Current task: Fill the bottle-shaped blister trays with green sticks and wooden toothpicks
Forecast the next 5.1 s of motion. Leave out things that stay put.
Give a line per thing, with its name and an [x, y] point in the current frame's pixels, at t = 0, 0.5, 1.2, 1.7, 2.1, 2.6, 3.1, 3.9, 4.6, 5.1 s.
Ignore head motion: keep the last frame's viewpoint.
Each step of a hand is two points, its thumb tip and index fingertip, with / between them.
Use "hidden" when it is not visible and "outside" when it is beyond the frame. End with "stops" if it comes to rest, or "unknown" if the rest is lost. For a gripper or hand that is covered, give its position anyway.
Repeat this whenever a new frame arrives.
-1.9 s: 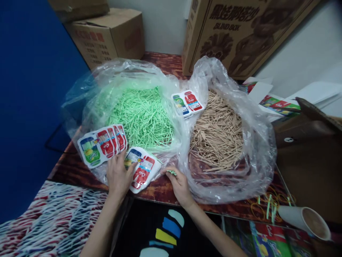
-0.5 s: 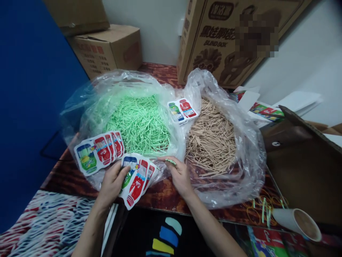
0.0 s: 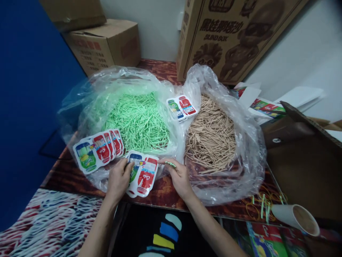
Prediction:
bottle-shaped green and red printed pack: [141, 173] [150, 178] [171, 193] [171, 193] [170, 185] [171, 181] [175, 178] [172, 181] [169, 179] [166, 177]
bunch of green sticks: [170, 164] [171, 168] [173, 152] [172, 163] hidden hidden hidden hidden hidden hidden
bunch of wooden toothpicks: hidden hidden hidden hidden hidden hidden hidden hidden [226, 139] [195, 163]
left hand: [133, 163]/[128, 171] [142, 166]/[139, 173] [162, 173]/[163, 183] [162, 173]/[169, 175] [164, 171]/[169, 169] [165, 173]/[168, 172] [173, 179]/[174, 181] [175, 178]/[173, 179] [173, 176]/[170, 180] [171, 176]/[169, 177]
right hand: [166, 164]/[159, 162] [166, 168]/[159, 168] [175, 142]/[169, 146] [169, 166]/[163, 163] [171, 174]/[164, 167] [173, 174]/[166, 171] [183, 175]/[188, 184] [213, 145]/[209, 146] [223, 133]/[225, 136] [193, 163]/[191, 164]

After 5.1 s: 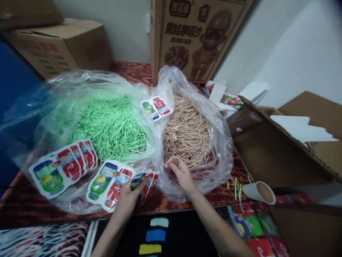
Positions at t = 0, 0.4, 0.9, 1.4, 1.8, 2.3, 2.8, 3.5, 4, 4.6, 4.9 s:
bunch of wooden toothpicks: [172, 162] [172, 167] [172, 168] [172, 167] [172, 161] [169, 145] [179, 157] [183, 153] [175, 167] [174, 169] [174, 170]
left hand: [148, 180]/[148, 181] [148, 181]/[148, 181] [146, 180]/[146, 179] [144, 178]/[143, 178] [142, 178]/[142, 178] [143, 179]/[143, 178] [144, 181]/[143, 182] [145, 181]/[145, 178] stops
right hand: [170, 163]/[169, 163] [168, 167]/[165, 169] [168, 168]/[165, 170] [169, 167]/[165, 169] [172, 162]/[170, 164] [168, 148]/[169, 150] [177, 152]/[177, 152] [179, 154]/[179, 158] [170, 165]/[169, 167] [170, 168]/[166, 171] [169, 168]/[166, 171]

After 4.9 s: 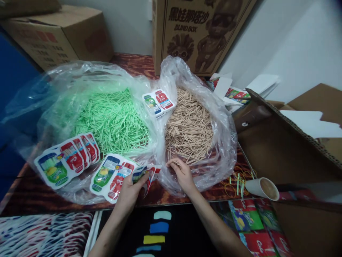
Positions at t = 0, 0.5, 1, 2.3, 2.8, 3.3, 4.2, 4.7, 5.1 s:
bottle-shaped green and red printed pack: [146, 176] [152, 181] [153, 180] [148, 179] [96, 166] [64, 160] [63, 164] stops
bunch of wooden toothpicks: [176, 165] [177, 164] [166, 157] hidden hidden hidden hidden hidden hidden
bunch of green sticks: hidden hidden hidden hidden hidden hidden hidden [141, 141] [140, 148]
left hand: [150, 174]/[149, 173] [154, 176]/[157, 178] [155, 177]/[155, 179] [146, 176]/[147, 175] [83, 164]/[87, 161] [60, 161]/[33, 158] [118, 178]/[117, 169] [116, 177]/[117, 168] [122, 151]/[121, 144]
right hand: [171, 163]/[168, 166] [171, 164]/[168, 167] [168, 147]/[167, 149] [152, 170]/[148, 166] [126, 155]/[124, 153] [131, 161]/[131, 160] [126, 144]/[128, 144] [135, 131]/[137, 135] [132, 134]/[136, 137]

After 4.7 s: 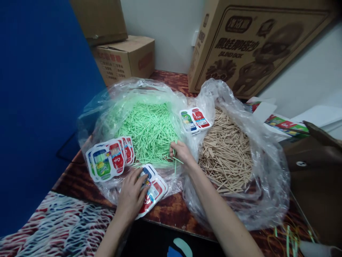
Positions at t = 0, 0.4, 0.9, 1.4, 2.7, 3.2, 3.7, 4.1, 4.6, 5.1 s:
bottle-shaped green and red printed pack: [146, 189] [146, 189] [146, 189] [146, 189] [146, 189] [146, 189] [146, 191] [147, 192] [144, 190] [162, 201]
bunch of green sticks: [175, 155] [174, 162] [165, 162] [168, 178] [167, 176] [174, 179] [174, 181] [175, 181] [174, 181] [182, 171]
left hand: [147, 185]/[148, 176] [158, 161]/[156, 154] [165, 145]/[165, 146] [149, 174]/[151, 172] [162, 169]/[161, 156] [142, 181]/[144, 177] [141, 176]/[138, 171] [138, 176]/[140, 173] [133, 178]/[135, 175] [147, 184]/[150, 184]
right hand: [170, 143]/[171, 148] [170, 147]/[171, 150] [160, 161]/[160, 164] [177, 181]/[172, 180] [162, 181]/[163, 180] [169, 179]/[166, 182] [168, 180]/[163, 184] [168, 179]/[163, 182] [168, 179]/[164, 182] [180, 165]/[177, 167]

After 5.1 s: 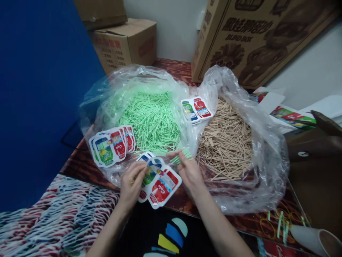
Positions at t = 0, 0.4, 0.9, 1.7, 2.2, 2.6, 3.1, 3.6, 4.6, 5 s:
bottle-shaped green and red printed pack: [159, 182] [169, 187] [174, 188] [172, 180] [180, 179] [182, 179] [179, 178] [182, 170] [175, 169] [179, 171]
bunch of wooden toothpicks: hidden hidden hidden hidden hidden hidden [235, 147] [230, 157] [215, 161] [212, 167]
left hand: [146, 168]/[149, 169] [159, 169]/[162, 174] [163, 170]/[165, 173] [170, 182]/[168, 182] [183, 181]/[180, 180] [185, 180]/[183, 184] [185, 180]/[178, 185] [186, 171]/[179, 177] [181, 172]/[177, 173] [184, 175]/[180, 175]
right hand: [178, 152]/[175, 154] [176, 145]/[175, 149] [173, 154]/[167, 156] [181, 173]/[175, 167] [190, 172]/[195, 185] [230, 149]/[224, 150] [232, 146]/[232, 150] [230, 153]/[228, 156] [211, 159]/[212, 166] [205, 166]/[205, 166]

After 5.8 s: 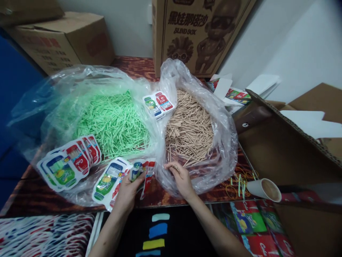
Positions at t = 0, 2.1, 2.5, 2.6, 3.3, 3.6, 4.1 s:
bottle-shaped green and red printed pack: [142, 173] [141, 173] [141, 173] [141, 172] [146, 177] [143, 181] [146, 181]
bunch of wooden toothpicks: [173, 168] [183, 161] [177, 166] [177, 167] [172, 167] [168, 167] [163, 155]
left hand: [147, 175]/[146, 174] [144, 174]/[142, 176] [143, 173]/[141, 177] [144, 173]/[142, 176] [148, 178]/[148, 177] [145, 180]/[142, 187] [147, 180]/[145, 187]
right hand: [170, 167]/[166, 169] [179, 156]/[178, 158] [172, 165]/[169, 167] [172, 165]/[168, 168] [166, 168]/[161, 170] [161, 168]/[157, 170] [165, 148]/[161, 152]

